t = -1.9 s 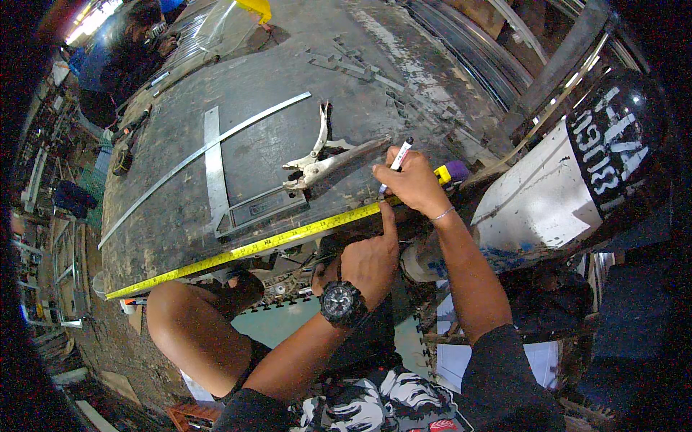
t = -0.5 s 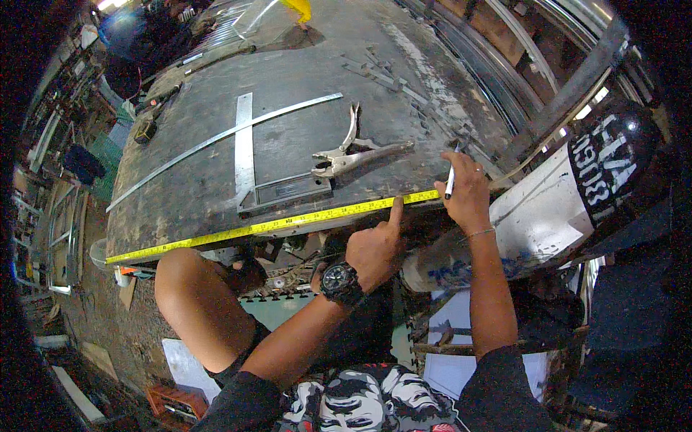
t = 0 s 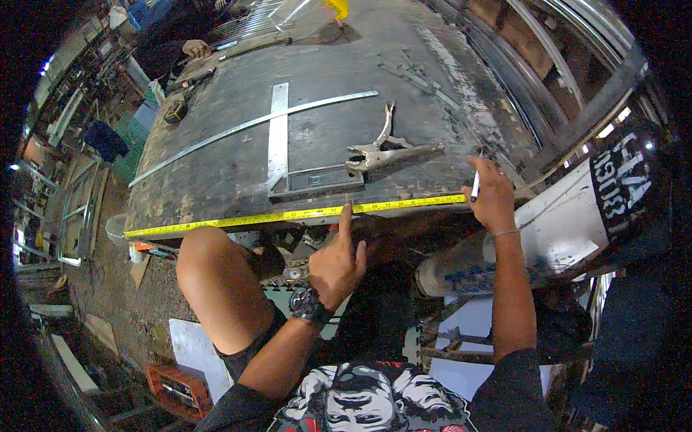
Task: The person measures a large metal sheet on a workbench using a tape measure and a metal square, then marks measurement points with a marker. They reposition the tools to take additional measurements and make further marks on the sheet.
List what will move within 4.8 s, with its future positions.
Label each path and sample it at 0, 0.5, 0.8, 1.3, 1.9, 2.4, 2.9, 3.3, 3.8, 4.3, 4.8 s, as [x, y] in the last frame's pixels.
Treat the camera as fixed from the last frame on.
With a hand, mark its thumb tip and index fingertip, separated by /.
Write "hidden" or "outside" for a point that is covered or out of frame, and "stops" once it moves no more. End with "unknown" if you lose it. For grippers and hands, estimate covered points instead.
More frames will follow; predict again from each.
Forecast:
long metal strip with brackets: [435, 91] [435, 91] [435, 91] [435, 91] [435, 91] [435, 91] [455, 113] [420, 92] [410, 105] [377, 99] [406, 57]
left hand: [362, 247]/[342, 206] [399, 242]/[391, 200] [409, 247]/[403, 201] [410, 249]/[405, 203] [410, 150]/[406, 130] [417, 84]/[423, 70] [461, 122]/[463, 107] [426, 107]/[429, 95] [403, 115]/[405, 105] [407, 120]/[409, 108] [411, 70]/[406, 61]
right hand: [469, 191]/[474, 160] [468, 189]/[475, 160] [471, 191]/[475, 164] [464, 196]/[474, 166] [463, 198]/[473, 165] [460, 202]/[471, 167] [458, 204]/[468, 168] [458, 201]/[468, 169] [462, 200]/[472, 167] [467, 203]/[476, 170] [460, 203]/[471, 168]

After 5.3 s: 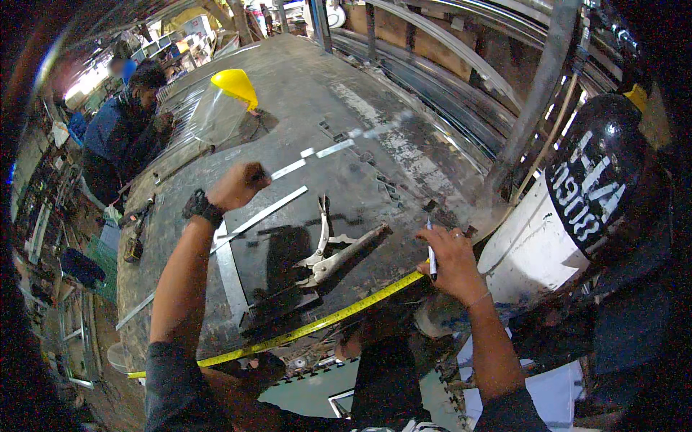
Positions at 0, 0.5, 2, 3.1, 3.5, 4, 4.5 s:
long metal strip with brackets: [270, 178] [248, 212] [233, 228] [233, 228] [233, 228] [238, 220] [228, 219]
short metal strip with brackets: [368, 164] [368, 164] [345, 131] [343, 136] [369, 144] [367, 153] [367, 153]
left hand: [268, 182]/[257, 183] [245, 219]/[237, 212] [382, 144]/[381, 145] [360, 147]/[362, 144] [397, 168]/[397, 163] [271, 197]/[267, 179] [235, 208]/[237, 212]

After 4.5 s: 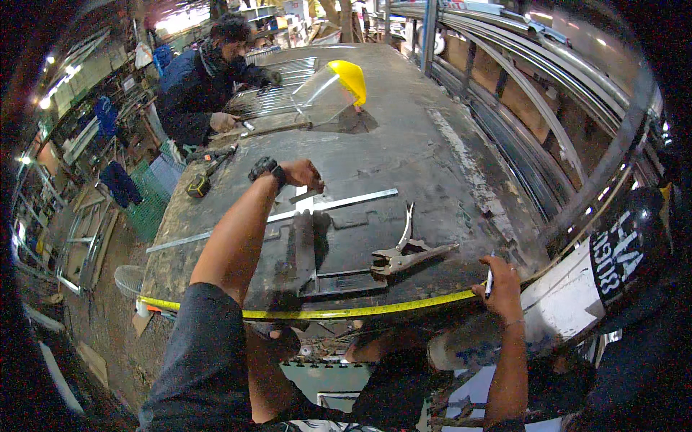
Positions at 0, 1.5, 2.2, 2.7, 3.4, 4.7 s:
long metal strip with brackets: [311, 192] [327, 174] [387, 179] [440, 191] [442, 184] [442, 184]
left hand: [323, 186]/[321, 190] [320, 174]/[322, 178] [380, 174]/[385, 175] [438, 174]/[441, 167] [461, 327]/[453, 328] [465, 285]/[472, 305]

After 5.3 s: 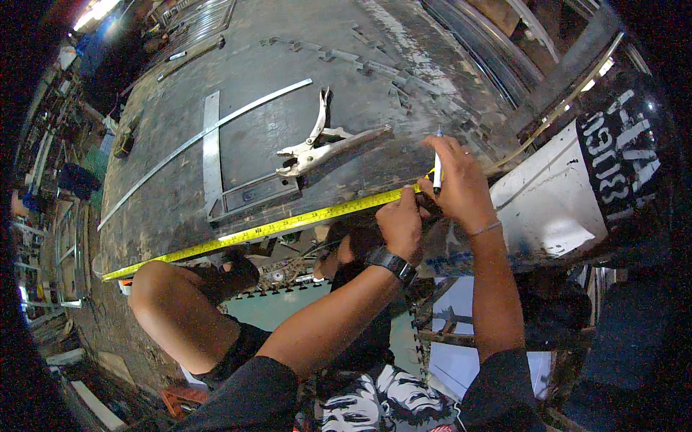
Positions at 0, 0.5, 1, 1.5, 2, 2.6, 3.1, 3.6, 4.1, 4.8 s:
purple and yellow tape measure: [430, 180] [430, 179] [429, 181] [457, 175] [472, 170] [490, 160] stops
white marker pen: [438, 167] [441, 165] [437, 165] [463, 159] [473, 154] [454, 148] [428, 156] [445, 148] [443, 150] [439, 151]
left hand: [410, 184]/[421, 208] [413, 179]/[425, 204] [412, 184]/[424, 204] [411, 185]/[424, 207] [431, 183]/[438, 204] [440, 183]/[442, 193] [430, 185]/[431, 180] [430, 193]/[428, 199] [432, 187]/[435, 208] [429, 189]/[434, 205]
right hand: [424, 179]/[429, 140] [426, 178]/[434, 139] [428, 178]/[433, 140] [452, 172]/[458, 136] [472, 167]/[471, 134] [423, 154]/[418, 150] [403, 177]/[404, 172] [421, 167]/[423, 165] [420, 168]/[424, 170] [418, 170]/[421, 173]

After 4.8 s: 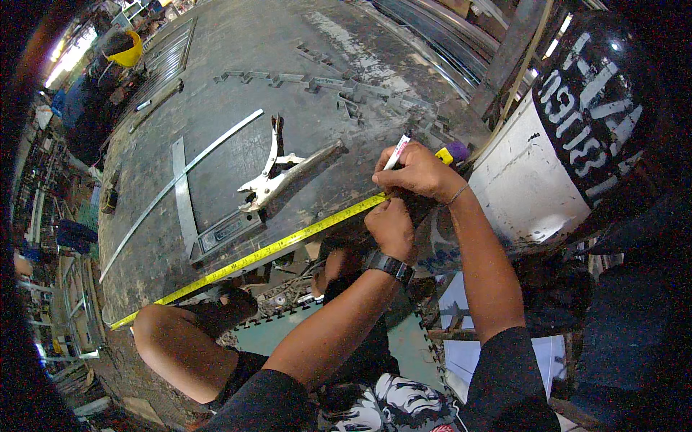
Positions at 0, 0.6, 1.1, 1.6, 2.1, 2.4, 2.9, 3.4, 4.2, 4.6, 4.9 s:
purple and yellow tape measure: [452, 153] [453, 152] [452, 154] [452, 154] [457, 153] [458, 151] [458, 151] [433, 173] [428, 168] [384, 189] [299, 219]
white marker pen: [396, 154] [403, 150] [399, 152] [399, 151] [407, 148] [408, 149] [407, 152] [424, 144] [440, 144] [416, 158] [326, 184]
left hand: [396, 195]/[403, 210] [396, 189]/[408, 207] [397, 187]/[405, 209] [399, 187]/[407, 206] [402, 189]/[407, 200] [417, 190]/[409, 195] [411, 180]/[416, 191] [413, 186]/[419, 201] [222, 259]/[250, 274] [181, 269]/[204, 275] [146, 243]/[166, 250]
right hand: [376, 180]/[382, 181] [378, 170]/[384, 173] [381, 174]/[392, 173] [379, 171]/[388, 169] [393, 171]/[404, 167] [395, 170]/[404, 166] [395, 174]/[404, 168] [405, 147]/[403, 133] [433, 157]/[437, 125] [403, 152]/[404, 128] [308, 176]/[308, 151]

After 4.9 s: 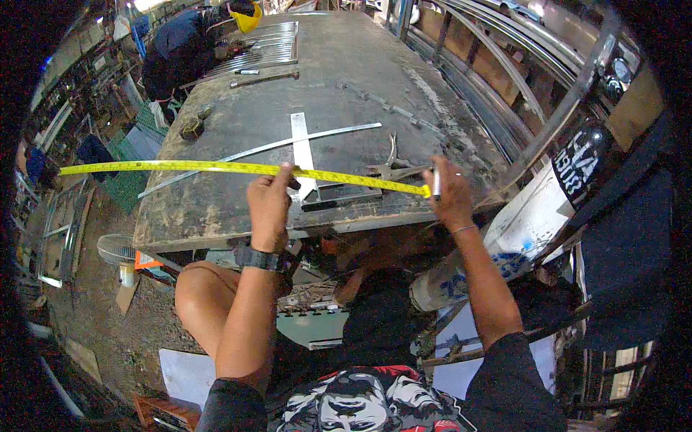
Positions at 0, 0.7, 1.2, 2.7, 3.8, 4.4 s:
purple and yellow tape measure: [431, 190] [365, 191] [366, 155] [378, 150] stops
white marker pen: [437, 181] [379, 186] [365, 146] [339, 199] [383, 220] [395, 235]
long metal strip with brackets: [394, 109] [394, 109] [394, 109] [312, 202] [318, 211] [321, 214]
left hand: [288, 163]/[297, 180] [321, 215]/[321, 211] [350, 203]/[345, 192] [270, 214]/[265, 195] [277, 201]/[267, 206] [277, 205]/[266, 198]
right hand: [427, 173]/[433, 158] [378, 177]/[387, 161] [356, 143]/[361, 132] [330, 198]/[327, 185] [364, 207]/[372, 200] [376, 220]/[383, 218]

